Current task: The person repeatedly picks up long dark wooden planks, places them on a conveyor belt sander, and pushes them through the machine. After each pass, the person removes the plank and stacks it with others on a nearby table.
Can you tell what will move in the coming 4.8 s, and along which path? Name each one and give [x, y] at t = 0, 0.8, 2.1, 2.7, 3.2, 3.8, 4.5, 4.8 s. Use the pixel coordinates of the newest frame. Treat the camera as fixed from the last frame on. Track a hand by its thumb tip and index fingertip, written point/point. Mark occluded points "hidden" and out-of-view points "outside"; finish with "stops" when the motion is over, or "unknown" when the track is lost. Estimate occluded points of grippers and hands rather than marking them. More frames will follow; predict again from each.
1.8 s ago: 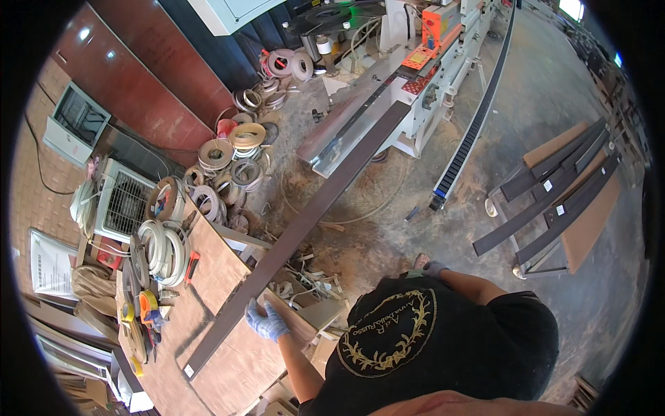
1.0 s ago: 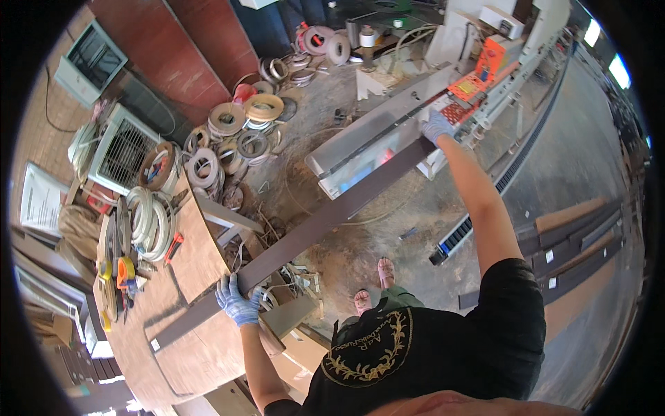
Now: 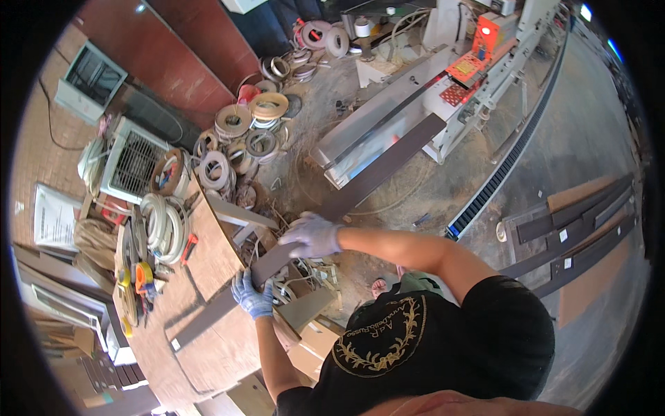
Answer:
long dark wooden plank: [306, 231] [330, 178] [340, 171] [339, 172] [338, 172] [340, 170] [343, 165] [449, 92]
left hand: [270, 282]/[247, 269] [326, 209]/[309, 189] [216, 286]/[204, 293] [247, 277]/[224, 267] [260, 261]/[240, 247] [262, 258]/[242, 245] [284, 236]/[264, 222] [335, 243]/[317, 223]
right hand: [295, 253]/[285, 239] [363, 155]/[384, 136] [369, 149]/[387, 131] unknown

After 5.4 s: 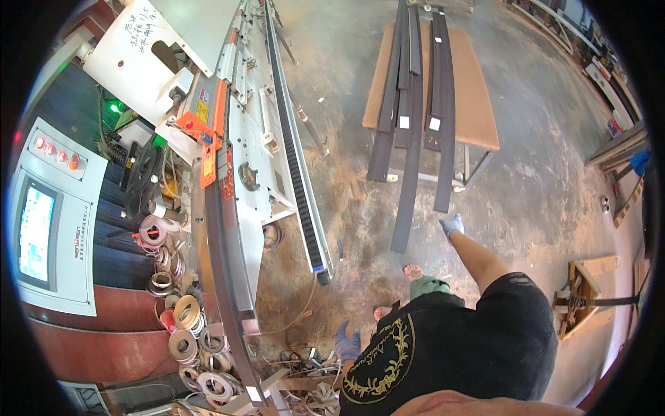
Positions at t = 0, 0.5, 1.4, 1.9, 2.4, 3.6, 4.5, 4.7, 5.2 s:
long dark wooden plank: [447, 109] [458, 100] [366, 325] [336, 365] [329, 399] [244, 391] [231, 368] [231, 366] [227, 370]
left hand: [358, 331]/[346, 322] [388, 298]/[380, 290] outside/[289, 415] outside/[298, 402] outside outside [267, 387]/[251, 390] stops
right hand: [438, 220]/[454, 215] [444, 198]/[444, 202] [424, 146]/[416, 155] [431, 157]/[418, 165] [345, 227]/[337, 237] [270, 304]/[268, 293] [248, 309]/[231, 284] [249, 308]/[231, 284] unknown

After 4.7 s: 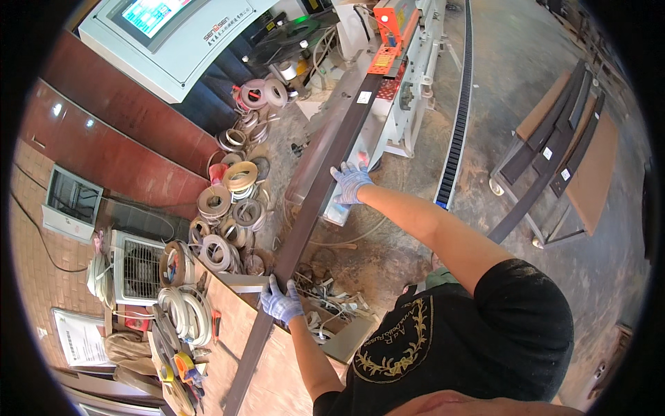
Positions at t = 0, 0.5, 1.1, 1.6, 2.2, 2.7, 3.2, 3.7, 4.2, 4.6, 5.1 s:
long dark wooden plank: [298, 237] [297, 237] [298, 236] [297, 237] [297, 237] [297, 237] [297, 237] [296, 238] [298, 236] [311, 216] [327, 119]
left hand: [290, 284]/[272, 277] [290, 283]/[272, 277] [291, 283]/[272, 277] [290, 284]/[272, 277] [290, 283]/[272, 277] [289, 283]/[272, 277] [291, 283]/[272, 277] [290, 284]/[272, 278] [290, 284]/[273, 277] [303, 258]/[284, 252] [379, 263]/[367, 248]

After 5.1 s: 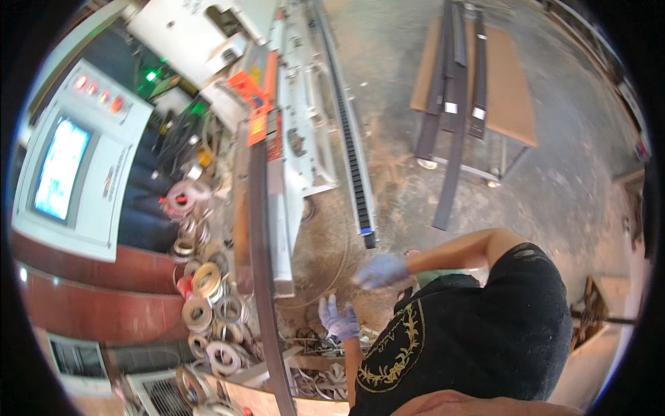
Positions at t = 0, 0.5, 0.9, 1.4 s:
shorter dark wooden plank: [480, 79] [480, 79] [488, 89] [494, 104]
left hand: [349, 303]/[331, 297] [393, 294]/[385, 286] [414, 283]/[403, 281] [428, 268]/[416, 268]
right hand: [366, 288]/[357, 279] [473, 186]/[472, 191] [476, 145]/[479, 150] [474, 187]/[477, 192]

